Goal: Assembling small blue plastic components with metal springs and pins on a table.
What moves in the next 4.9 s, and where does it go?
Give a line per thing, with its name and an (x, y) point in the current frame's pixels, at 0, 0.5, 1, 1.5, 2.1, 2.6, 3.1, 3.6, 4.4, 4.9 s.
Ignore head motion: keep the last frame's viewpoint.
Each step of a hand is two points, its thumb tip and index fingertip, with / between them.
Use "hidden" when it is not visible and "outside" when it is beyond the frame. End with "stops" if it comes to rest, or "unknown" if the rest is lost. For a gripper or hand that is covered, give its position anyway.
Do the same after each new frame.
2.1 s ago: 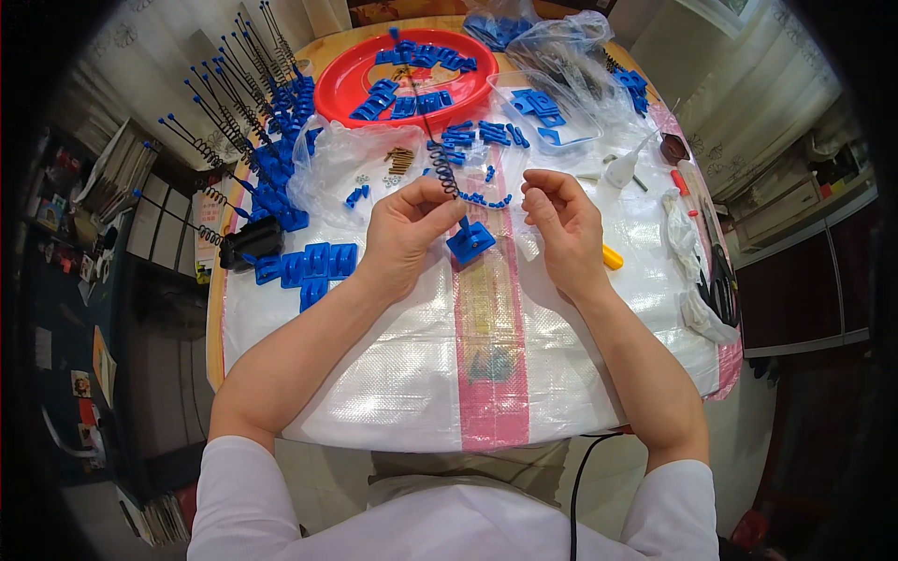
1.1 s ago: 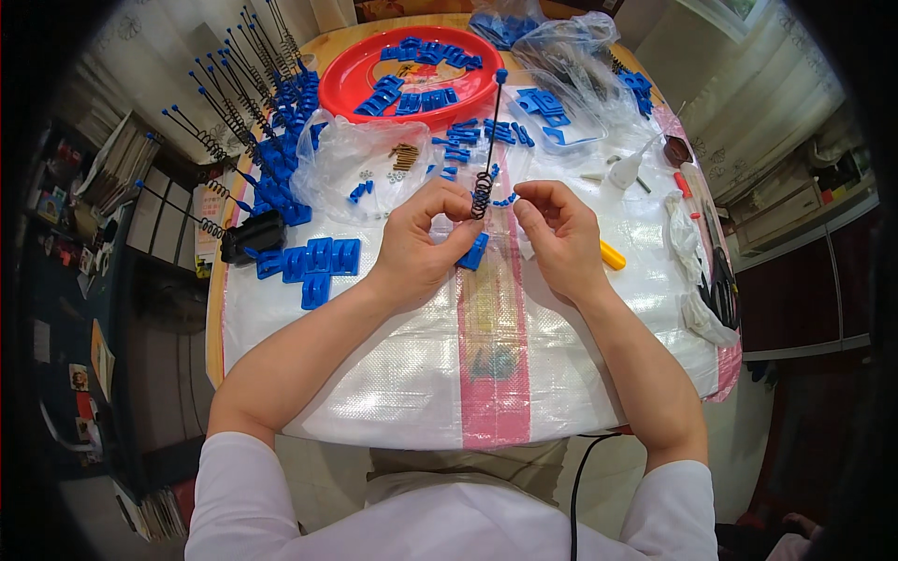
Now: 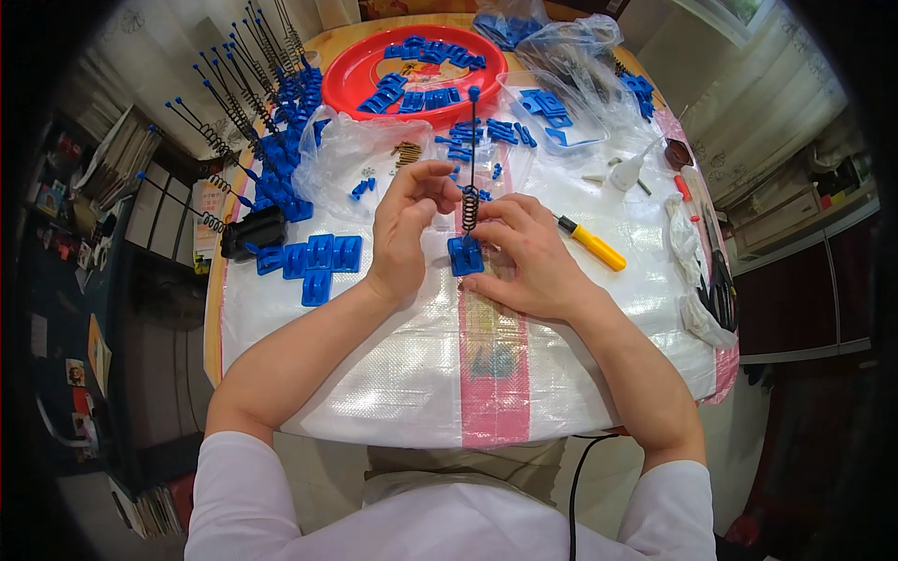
black coiled spring antenna with blue plastic base: (470, 210) (485, 203) (483, 200) (483, 200) (481, 195) (477, 189) (467, 182) stops
left hand: (430, 205)/(449, 169) (448, 214)/(460, 182) (444, 205)/(455, 173) (422, 160)/(417, 123) (475, 246)/(468, 208) (469, 245)/(465, 231) (474, 250)/(464, 251) stops
right hand: (477, 282)/(476, 233) (480, 269)/(482, 228) (505, 247)/(500, 215) (526, 210)/(533, 214) (546, 196)/(541, 186) (503, 222)/(503, 216) (482, 238)/(479, 231) (478, 241)/(479, 237) (488, 237)/(487, 233) (514, 220)/(514, 227)

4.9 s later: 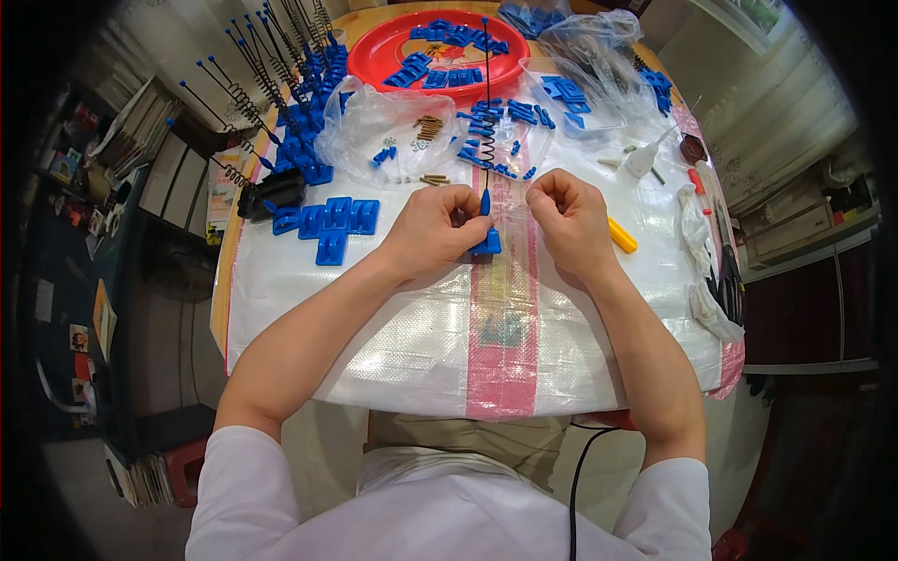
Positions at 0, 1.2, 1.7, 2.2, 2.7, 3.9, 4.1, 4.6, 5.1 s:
black coiled spring antenna with blue plastic base: (487, 151) (491, 167) (490, 168) (490, 168) (494, 170) (194, 184) (217, 205) (221, 204) (324, 128)
left hand: (485, 225)/(484, 224) (469, 221)/(482, 192) (450, 188)/(465, 173) (466, 202)/(478, 188) (486, 220)/(491, 193) (249, 219)/(244, 209) (256, 237)/(254, 231) (271, 235)/(265, 230) (345, 171)/(331, 175)
right hand: (531, 194)/(530, 202) (564, 162)/(578, 200) (559, 164)/(568, 196) (519, 203)/(534, 220) (527, 201)/(542, 221) (527, 196)/(539, 209) stops

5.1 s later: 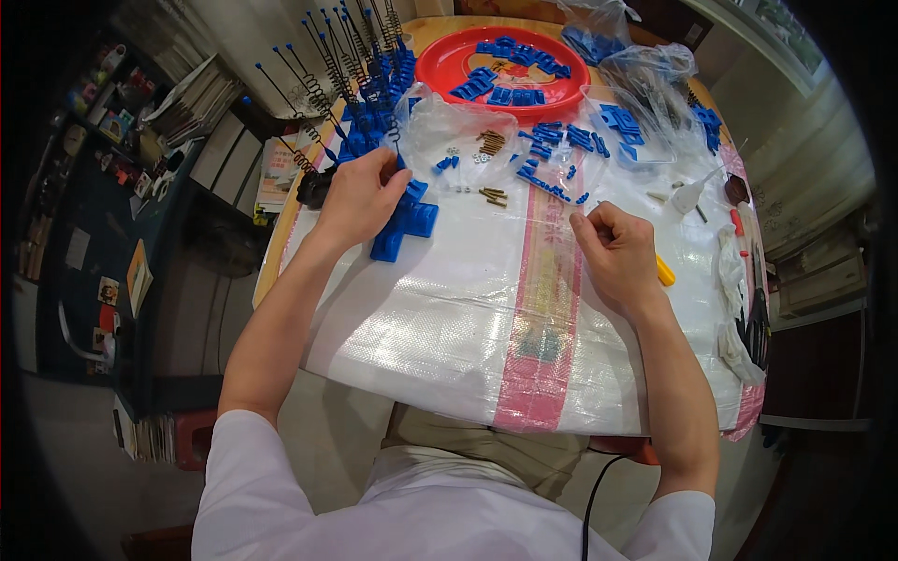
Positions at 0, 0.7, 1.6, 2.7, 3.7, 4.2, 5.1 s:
black coiled spring antenna with blue plastic base: (391, 129) (383, 106) (384, 147) (380, 147) (528, 146) (534, 154) (541, 164)
left hand: (407, 173)/(393, 175) (414, 144)/(402, 140) (405, 185)/(397, 176) (399, 186)/(388, 169) (543, 219)/(539, 218) (534, 224)/(545, 221) (533, 228)/(544, 229)
right hand: (577, 220)/(589, 235) (573, 221)/(587, 236) (573, 221)/(586, 236) (572, 221)/(585, 237) (549, 251)/(555, 231) (543, 259)/(553, 236) (540, 270)/(551, 248)

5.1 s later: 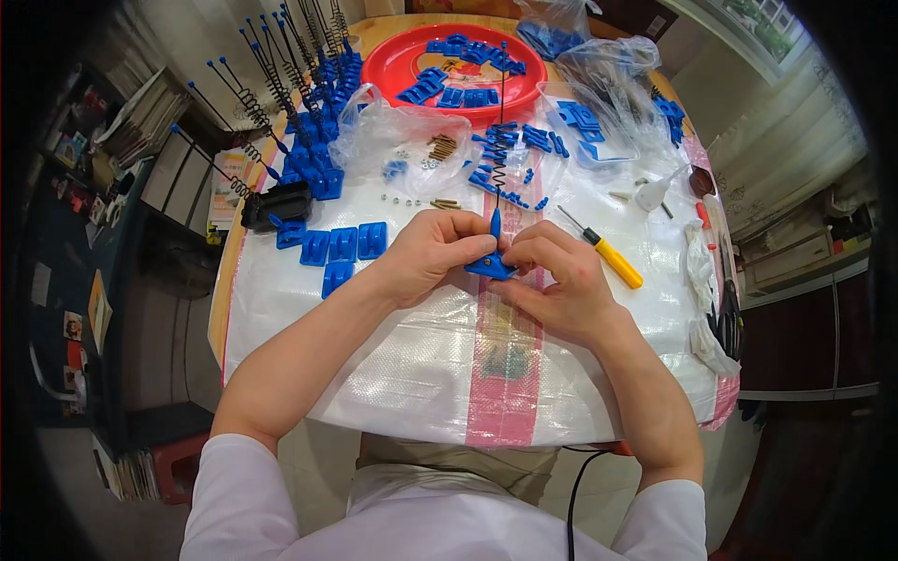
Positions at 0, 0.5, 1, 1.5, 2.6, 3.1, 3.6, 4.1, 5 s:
black coiled spring antenna with blue plastic base: (498, 174) (523, 181) (550, 197) (551, 199) (546, 193) (552, 197) (560, 199) stops
left hand: (491, 242)/(503, 241) (497, 262)/(501, 262) (503, 268)/(505, 266) (504, 265)/(507, 265) (506, 266)/(503, 264) (503, 266)/(504, 260) (503, 252)/(508, 254) stops
right hand: (501, 287)/(512, 264) (528, 246)/(526, 248) (522, 247)/(518, 245) (519, 247)/(519, 245) (516, 248)/(507, 241) (518, 249)/(509, 242) (520, 246)/(512, 236) stops

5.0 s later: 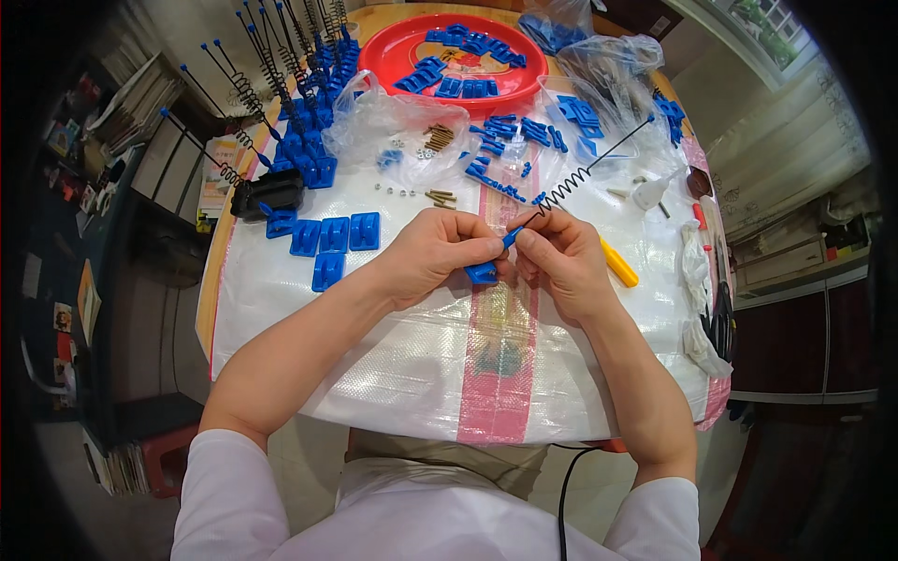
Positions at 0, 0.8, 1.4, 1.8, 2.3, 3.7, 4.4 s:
black coiled spring antenna with blue plastic base: (558, 194) (555, 193) (559, 199) (560, 204) (554, 206) (598, 194) (591, 202)
left hand: (499, 244)/(502, 253) (497, 245)/(499, 252) (498, 252)/(501, 258) (497, 254)/(499, 261) (494, 257)/(499, 261) (496, 253)/(505, 205) (494, 250)/(497, 192)
right hand: (519, 235)/(512, 228) (513, 241)/(509, 235) (517, 243)/(514, 240) (516, 248)/(513, 240) (514, 248)/(509, 237) (559, 207)/(553, 203) (597, 190)/(588, 192)

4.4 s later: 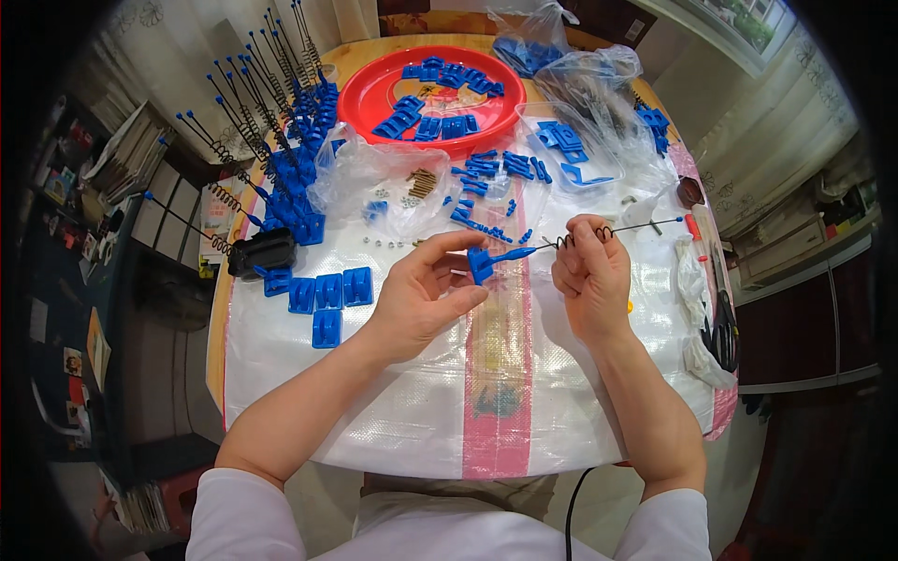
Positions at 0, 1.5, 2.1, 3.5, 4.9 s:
black coiled spring antenna with blue plastic base: (575, 238) (554, 237) (554, 231) (533, 210) (528, 262)
left hand: (482, 297)/(481, 237) (473, 290)/(456, 223) (462, 261)/(475, 238) (491, 322)/(510, 285) (461, 292)/(485, 250)
right hand: (581, 224)/(572, 227) (580, 222)/(567, 217) (590, 215)/(568, 211) (520, 262)/(502, 259) (511, 284)/(512, 273)

